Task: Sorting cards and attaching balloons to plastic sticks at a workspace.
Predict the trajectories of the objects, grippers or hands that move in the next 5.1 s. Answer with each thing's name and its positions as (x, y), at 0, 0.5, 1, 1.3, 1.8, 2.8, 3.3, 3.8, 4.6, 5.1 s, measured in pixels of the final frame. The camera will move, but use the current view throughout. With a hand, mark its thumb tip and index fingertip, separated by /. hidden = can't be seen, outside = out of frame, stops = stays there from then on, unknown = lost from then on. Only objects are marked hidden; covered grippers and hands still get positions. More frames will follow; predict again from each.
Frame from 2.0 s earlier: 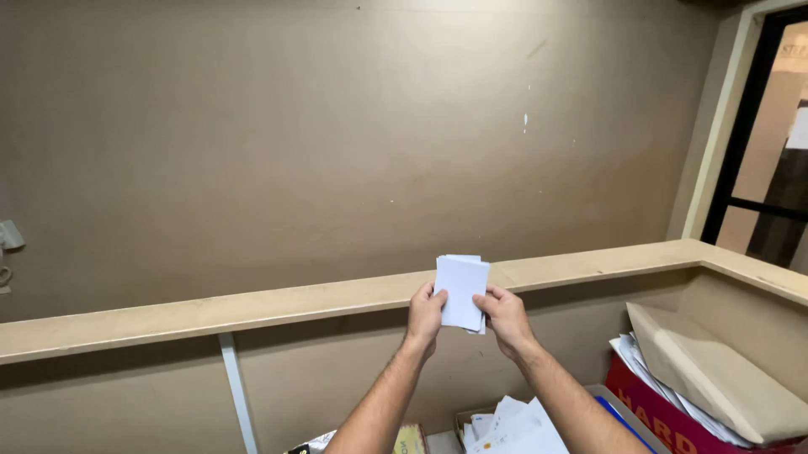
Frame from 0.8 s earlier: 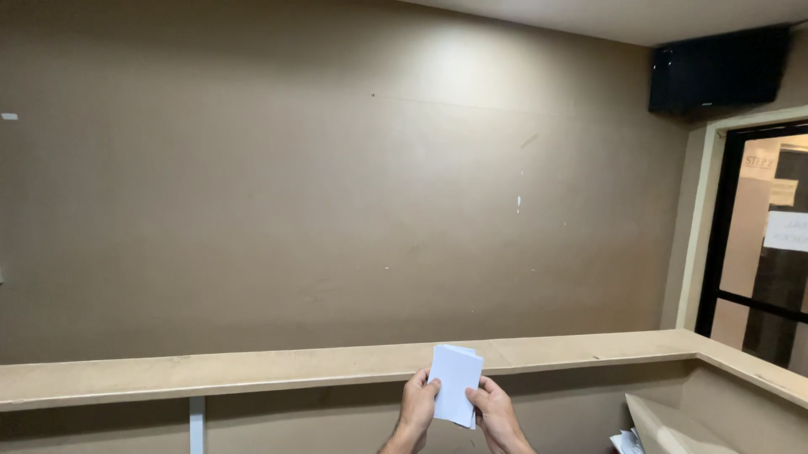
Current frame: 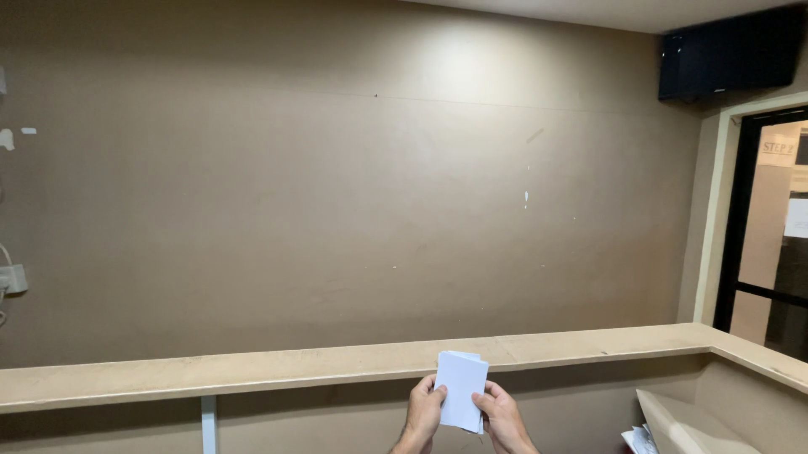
stack of blank white cards: (461, 391) (467, 414) outside outside outside outside outside outside stops
left hand: (443, 386)/(449, 380) (454, 421)/(458, 410) outside outside outside outside outside outside outside outside
right hand: (475, 392)/(470, 384) (484, 425)/(481, 413) outside outside outside outside outside outside outside outside

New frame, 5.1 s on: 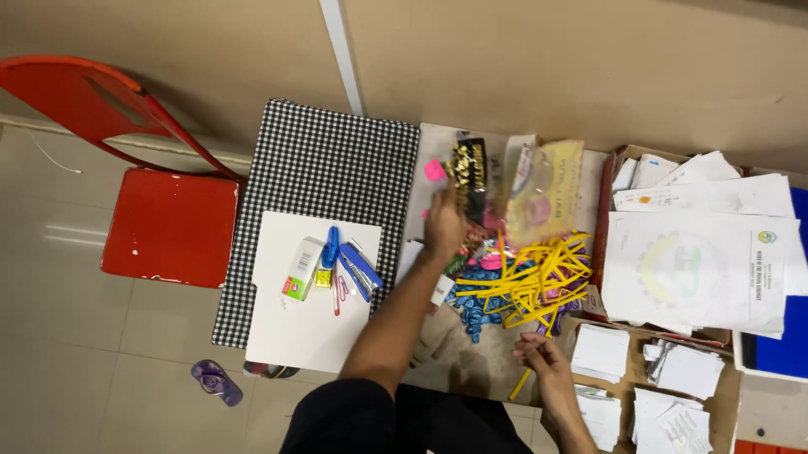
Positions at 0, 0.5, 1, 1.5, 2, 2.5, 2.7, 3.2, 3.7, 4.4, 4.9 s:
cardboard tray of cards: (645, 396) (645, 396) (645, 396) (645, 396) (652, 377) (641, 397) (632, 413) (539, 422) (412, 386) (360, 181) (365, 161)
yellow balloon packet: (543, 192) (568, 214) stops
silver, black and gold balloon packet: (480, 179) (499, 181) stops
KAPE coffee brochure: (442, 267) (450, 282) (449, 288) (466, 265) stops
bunch of long yellow balloons: (537, 280) (540, 296) (564, 287) stops
left hand: (456, 205)/(451, 175) (451, 237)/(441, 209) (474, 342)/(478, 337) (617, 388)/(600, 367) (591, 400)/(570, 361) (556, 419)/(552, 384) (542, 436)/(537, 400) outside/(432, 432) outside/(312, 437) (261, 213)/(259, 192) (279, 181)/(276, 164)
right hand: (529, 345)/(522, 336) (536, 292)/(569, 259) (514, 354)/(518, 330) (722, 419)/(724, 392) (731, 437)/(739, 418) outside outside outside (510, 405)/(513, 389) (446, 234)/(448, 236) (437, 219)/(441, 222)

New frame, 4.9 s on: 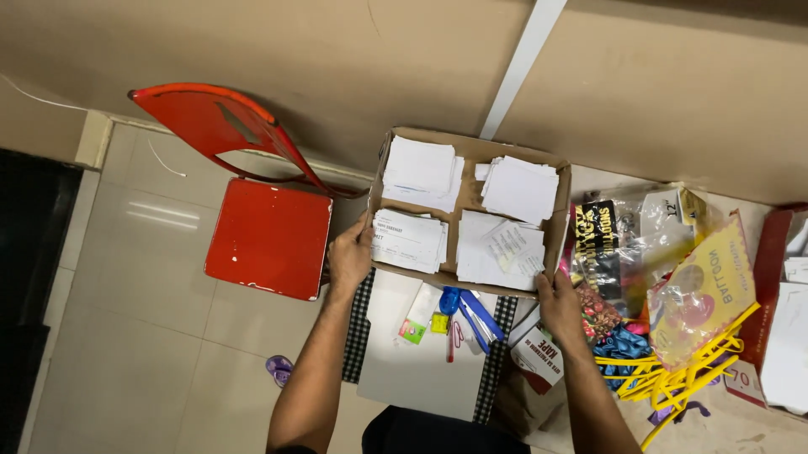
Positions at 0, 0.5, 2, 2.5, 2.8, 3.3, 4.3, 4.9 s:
yellow balloon packet: (701, 293) (701, 293) (701, 293) (701, 293) (701, 293) (701, 293) (681, 206) (626, 251)
long yellow balloon: (662, 426) (662, 426) (662, 426) (667, 423) (644, 403) (588, 346) (596, 364) (596, 364)
left hand: (371, 230)/(368, 210) (377, 233)/(364, 211) outside (633, 439)/(630, 428) (619, 401)/(613, 405) (567, 330)/(563, 327) (626, 235)/(603, 197) (542, 381)/(538, 351)
right hand: (540, 278)/(542, 279) (526, 276)/(553, 251) outside outside outside outside/(732, 437) (656, 442)/(650, 425) (611, 426)/(604, 410)

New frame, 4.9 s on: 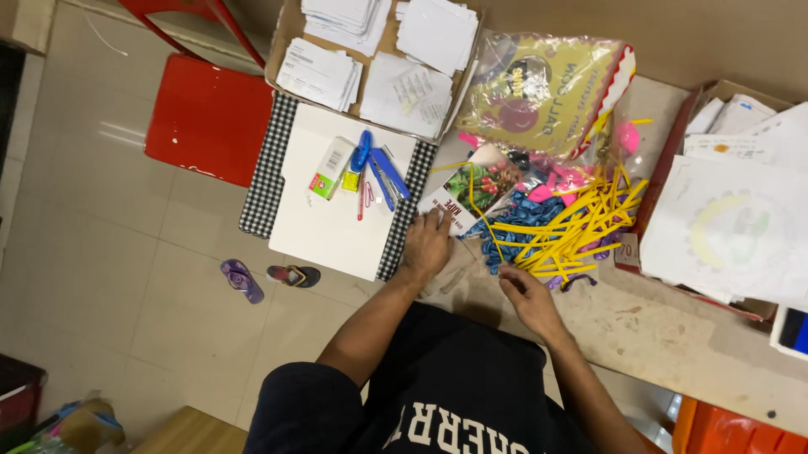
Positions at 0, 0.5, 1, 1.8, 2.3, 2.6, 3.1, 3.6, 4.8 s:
KAPE coffee brochure: (470, 195) (484, 214) (518, 262) (750, 204) (765, 197) stops
white paper card: (463, 199) (463, 199) (463, 199) (463, 199) (493, 195) (476, 189) (502, 229) (508, 245) (508, 245)
white card with printed logo: hidden hidden hidden (492, 255) (489, 251) (507, 260) (516, 250) (587, 298) (673, 352)
left hand: (446, 239)/(445, 210) (487, 251)/(486, 241) (536, 287)/(540, 258) (480, 227)/(478, 209) (481, 211)/(463, 175) (467, 190)/(461, 173) (508, 233)/(484, 224) (564, 309)/(560, 297) (624, 318)/(612, 321)
right hand: (503, 281)/(502, 270) (516, 278)/(502, 270) (536, 267)/(528, 262) (701, 242)/(673, 235) (501, 258)/(518, 249) (519, 263)/(525, 261) (529, 246)/(531, 225) (592, 276)/(590, 253) (670, 316)/(626, 301)

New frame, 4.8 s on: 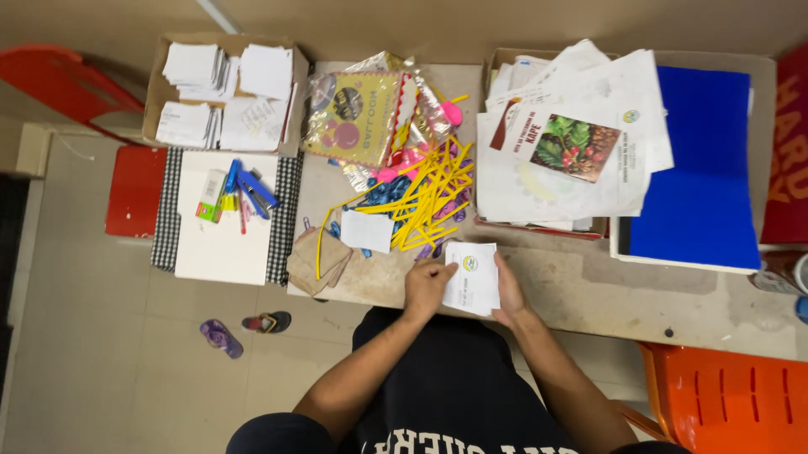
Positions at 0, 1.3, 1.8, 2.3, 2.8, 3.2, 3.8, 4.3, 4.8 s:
white paper card: (366, 231) (369, 239) (402, 257) (382, 227) (320, 168) (250, 65) (266, 65) stops
white card with printed logo: (471, 277) (446, 252) (391, 257) (357, 222) (284, 156) (228, 58) (244, 55) hidden hidden
long yellow balloon: (328, 217) (328, 217) (328, 217) (328, 217) (328, 217) (328, 217) (328, 217) (333, 208) (374, 222)
left hand: (452, 264)/(448, 271) (357, 233)/(355, 229) (388, 262)/(387, 249) (358, 230)/(358, 209) (289, 172)/(281, 149) (234, 78)/(220, 51) (274, 71)/(270, 57) (322, 191)/(316, 192) (339, 230)/(341, 229)
right hand: (496, 254)/(466, 253) (463, 244)/(456, 236) (408, 263)/(407, 253) (396, 234)/(395, 226) (336, 180)/(333, 179) (290, 146)/(292, 138) (335, 176)/(333, 171) (383, 192)/(379, 188) (380, 206)/(365, 208)

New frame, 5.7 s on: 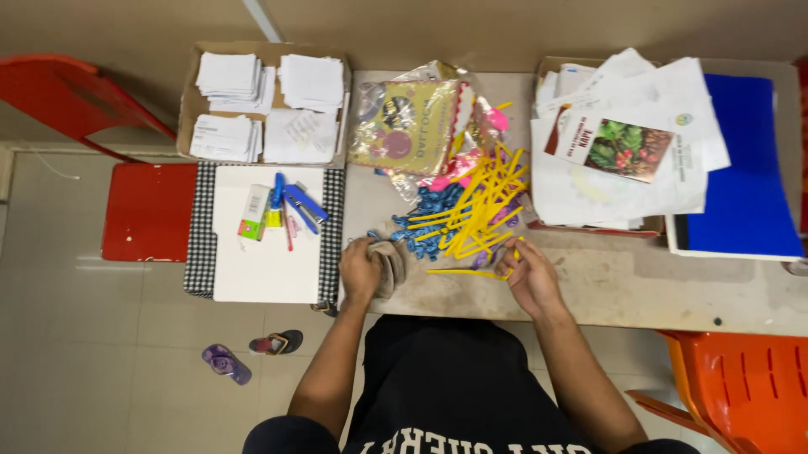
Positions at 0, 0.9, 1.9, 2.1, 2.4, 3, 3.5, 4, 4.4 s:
long yellow balloon: (486, 274) (532, 302) (611, 287) (626, 282) (572, 265) (424, 312) (388, 264) (362, 245) (360, 242)
brown paper napkins: (386, 266) (542, 257) stops
left hand: (375, 252)/(373, 238) (358, 254)/(353, 234) (575, 309)/(576, 302) (535, 296)/(539, 290) (493, 291)/(501, 286) (429, 315)/(424, 307) (376, 302)/(377, 294) (360, 302)/(359, 289) (373, 291)/(372, 293)
right hand: (520, 242)/(511, 246) (581, 273)/(571, 276) (662, 262)/(646, 255) (714, 258)/(702, 246) (632, 239)/(622, 227) (436, 317)/(427, 305) (400, 222)/(399, 222) (372, 202)/(372, 202) (402, 271)/(400, 267)

